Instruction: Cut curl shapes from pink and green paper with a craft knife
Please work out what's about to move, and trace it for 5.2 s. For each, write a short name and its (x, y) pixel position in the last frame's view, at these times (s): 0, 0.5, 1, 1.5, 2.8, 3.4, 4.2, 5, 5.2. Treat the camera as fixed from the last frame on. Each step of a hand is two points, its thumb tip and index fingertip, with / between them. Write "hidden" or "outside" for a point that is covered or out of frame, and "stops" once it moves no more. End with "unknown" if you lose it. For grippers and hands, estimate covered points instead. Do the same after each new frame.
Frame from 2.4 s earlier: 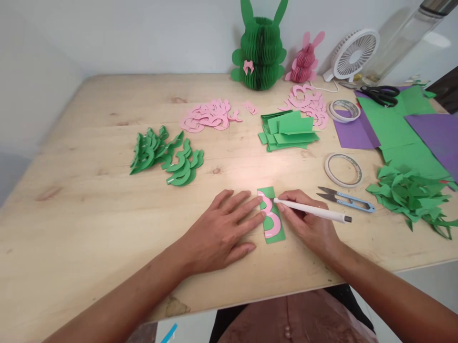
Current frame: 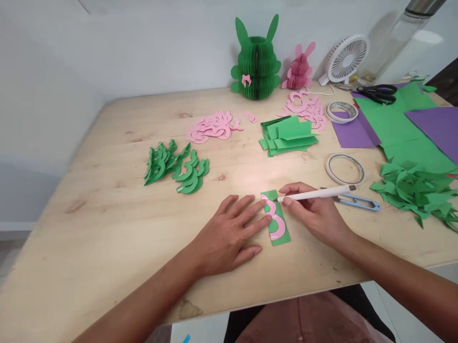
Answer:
right hand: (284, 199)/(281, 198) (281, 199)/(283, 202) (282, 199)/(283, 202) (282, 200)/(282, 202) (284, 202)/(285, 204) stops

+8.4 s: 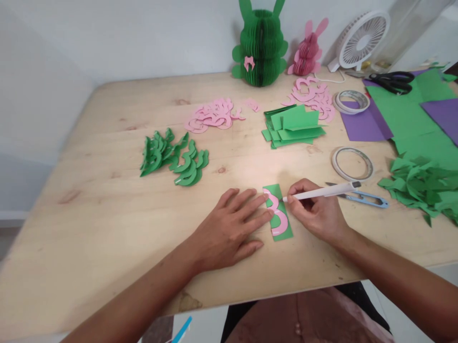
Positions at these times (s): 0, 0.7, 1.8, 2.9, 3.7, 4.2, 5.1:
white pen: (321, 192) (321, 192) (316, 194) (334, 198) (327, 249) (327, 256) (319, 295)
right hand: (289, 199)/(290, 203) (289, 197)/(291, 201) (284, 198)/(285, 199) (294, 205)/(295, 206) (295, 234)/(280, 224) (293, 235)/(280, 227) (293, 256)/(274, 247)

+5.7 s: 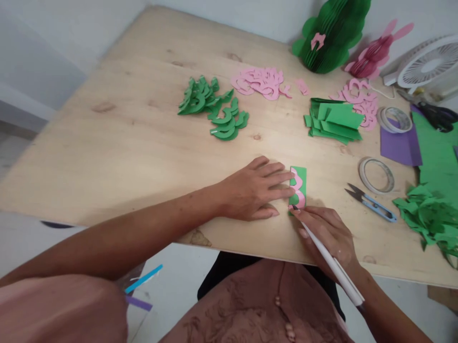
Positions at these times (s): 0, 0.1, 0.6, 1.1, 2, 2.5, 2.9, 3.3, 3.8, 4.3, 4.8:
white pen: (328, 257) (328, 257) (327, 258) (326, 261) (325, 264) (326, 265) (327, 263) (325, 262) (342, 251) (331, 243) (328, 244)
left hand: (277, 212)/(293, 195) (276, 212)/(295, 195) (275, 212)/(296, 195) (279, 207)/(285, 204) (280, 213)/(289, 206) (278, 214)/(290, 210) stops
right hand: (303, 227)/(293, 213) (302, 228)/(293, 213) (302, 228)/(291, 213) (301, 229)/(291, 216) (301, 232)/(291, 216) (301, 230)/(293, 218) (302, 230)/(293, 216) (302, 229)/(293, 216) (313, 226)/(304, 211) (314, 218)/(303, 203) (314, 219)/(302, 205)

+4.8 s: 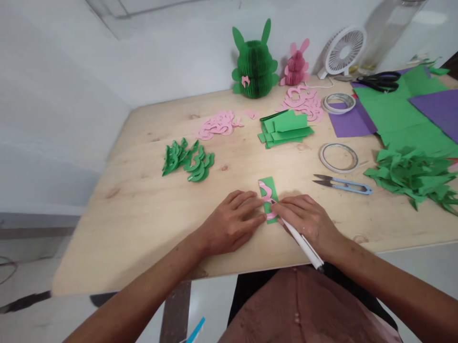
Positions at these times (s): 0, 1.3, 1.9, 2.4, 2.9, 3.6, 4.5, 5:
white pen: (298, 237) (298, 238) (307, 183) (301, 182) (301, 183) (302, 185) stops
right hand: (280, 219)/(269, 210) (280, 219)/(268, 211) (281, 191)/(279, 191) (277, 191)/(278, 194) (277, 193)/(278, 195) stops

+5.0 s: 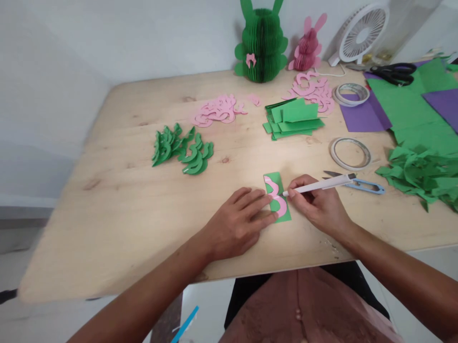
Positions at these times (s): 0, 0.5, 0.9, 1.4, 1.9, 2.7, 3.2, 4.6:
white pen: (318, 185) (319, 187) (320, 188) (321, 190) (337, 207) (310, 245) stops
right hand: (289, 193)/(290, 195) (291, 194)/(291, 197) (291, 195)/(291, 197) (293, 195)/(292, 198) (297, 202)/(288, 197) (294, 222)/(280, 212) stops

